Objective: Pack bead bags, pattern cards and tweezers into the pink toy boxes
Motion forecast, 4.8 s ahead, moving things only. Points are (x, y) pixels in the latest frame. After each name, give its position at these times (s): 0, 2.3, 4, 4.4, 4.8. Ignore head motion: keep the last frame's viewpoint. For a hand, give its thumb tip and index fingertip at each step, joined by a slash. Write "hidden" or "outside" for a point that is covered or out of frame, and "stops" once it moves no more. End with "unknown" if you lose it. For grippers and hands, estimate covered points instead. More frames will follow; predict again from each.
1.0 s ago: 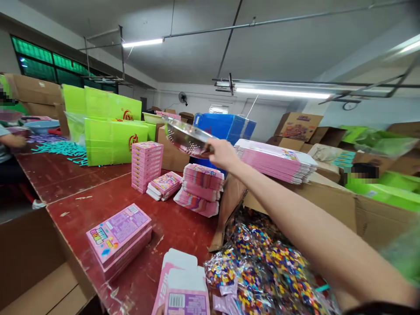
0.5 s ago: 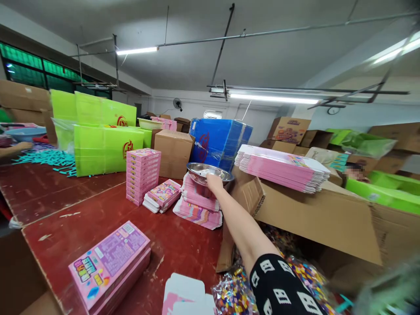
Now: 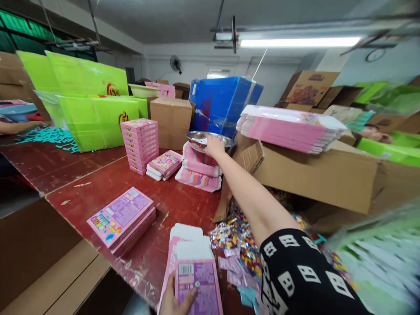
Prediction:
flat pink toy box: (196, 282) (206, 303) (222, 251) stops
large open cardboard carton: (308, 175) (308, 175) (294, 167) (303, 170) (306, 170)
left hand: (195, 279)/(185, 269) (214, 262)/(197, 233) unknown
right hand: (201, 145)/(205, 137) outside (391, 179)/outside (387, 157)/(391, 163) (386, 160)/(397, 161)

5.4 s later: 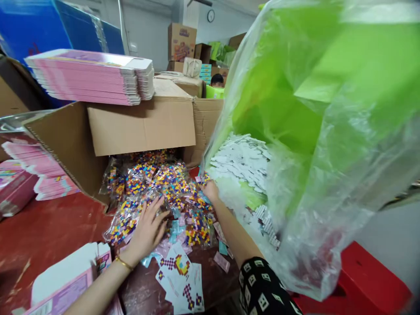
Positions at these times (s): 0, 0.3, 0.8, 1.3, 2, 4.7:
heap of colorful bead bags: (161, 197) (158, 200) (154, 202) (152, 199) (155, 203) (158, 199)
heap of white plastic pegboards: (241, 162) (241, 162) (241, 162) (241, 162) (241, 162) (231, 170)
large clear plastic liner bag: (308, 184) (308, 184) (308, 184) (308, 184) (300, 187) (306, 198)
left hand: (163, 221)/(170, 213) (192, 233)/(198, 222) (199, 239)/(205, 224) (206, 242)/(211, 226) (219, 270)/(216, 250) unknown
right hand: (200, 185)/(202, 182) (190, 193)/(190, 189) (205, 184)/(208, 178) (211, 187)/(209, 185) (270, 199)/(269, 191) (254, 165)/(257, 163)

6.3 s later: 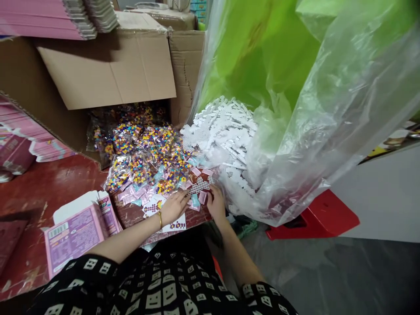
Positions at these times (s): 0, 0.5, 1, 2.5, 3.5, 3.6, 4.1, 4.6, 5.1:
heap of colorful bead bags: (146, 156) (146, 156) (146, 156) (146, 156) (146, 156) (146, 156) (146, 156) (146, 156) (139, 170)
white pattern cards: (164, 215) (152, 211) (152, 211) (144, 218) (144, 219) (144, 219) (144, 219) (144, 219) (145, 223)
teal T-shaped plastic tool: hidden hidden hidden (185, 148) (125, 198) stops
small pink and blue sachets: (195, 194) (172, 192) (172, 192) (172, 192) (172, 192) (172, 192) (172, 192) (172, 192) (168, 194)
left hand: (191, 207)/(193, 196) (196, 222)/(197, 205) (186, 216)/(189, 202) (172, 224)/(177, 213) (182, 226)/(180, 209) (182, 225)/(180, 209) (181, 225)/(180, 209) (180, 223)/(177, 207) (175, 211)/(163, 202)
right hand: (208, 192)/(204, 184) (213, 178)/(204, 172) (193, 176)/(195, 171) (187, 148)/(189, 150) (190, 164)/(191, 164) (190, 166)/(189, 163) (189, 150)/(191, 146) (184, 162)/(186, 160) (159, 171)/(157, 173)

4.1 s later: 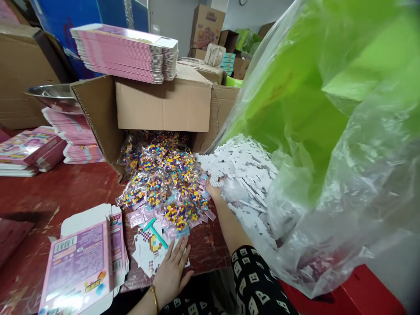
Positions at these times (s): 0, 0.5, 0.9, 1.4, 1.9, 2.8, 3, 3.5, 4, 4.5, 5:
heap of colorful bead bags: (165, 182) (165, 182) (156, 190) stops
white pattern cards: (152, 249) (152, 249) (153, 255) (162, 257) (160, 255) stops
small pink and blue sachets: (187, 223) (187, 223) (180, 224) (174, 221) (183, 215) (183, 215) (185, 217) (188, 222) stops
left hand: (190, 268)/(192, 246) (188, 264)/(189, 242) (185, 246)/(173, 232) (175, 250)/(173, 241) (185, 274)/(184, 251) (184, 270)/(185, 252) (184, 271)/(185, 252) (182, 272)/(184, 252) (182, 272)/(184, 253) (185, 274)/(183, 254) (186, 281)/(182, 257)
right hand: (205, 178)/(207, 175) (198, 189)/(199, 188) (174, 195)/(170, 196) (182, 213)/(182, 206) (200, 201)/(205, 196) unknown

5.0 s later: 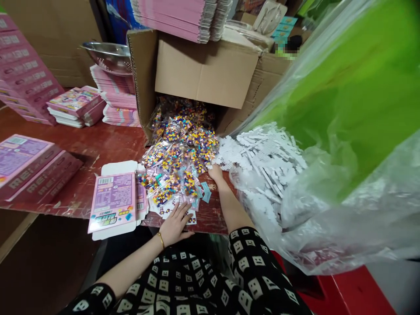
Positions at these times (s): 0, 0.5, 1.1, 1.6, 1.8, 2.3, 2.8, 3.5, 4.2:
small pink and blue sachets: (202, 192) (194, 183) (195, 183) (195, 183) (192, 185) (195, 180) stops
left hand: (194, 232)/(193, 215) (194, 228)/(193, 205) (197, 227)/(199, 204) (196, 229)/(198, 207) (185, 224)/(186, 204) (187, 224)/(188, 207) (186, 224)/(189, 207) (186, 225)/(189, 208) (103, 203)/(93, 193)
right hand: (210, 167)/(208, 165) (197, 191)/(196, 183) (219, 162)/(216, 161) (209, 197)/(208, 190) (192, 197)/(194, 189) unknown

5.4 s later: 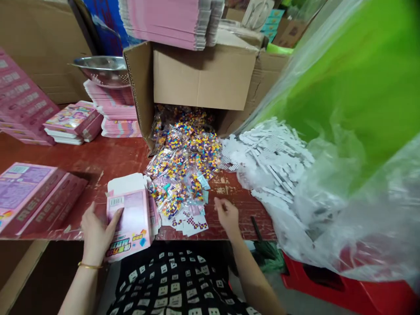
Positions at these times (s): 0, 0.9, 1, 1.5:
left hand: (121, 210)/(102, 201) (183, 230)/(186, 217) (186, 231)/(181, 212) (189, 231)/(175, 210)
right hand: (213, 199)/(213, 206) (194, 200)/(199, 206) (197, 200)/(201, 204) (278, 256)/(278, 255)

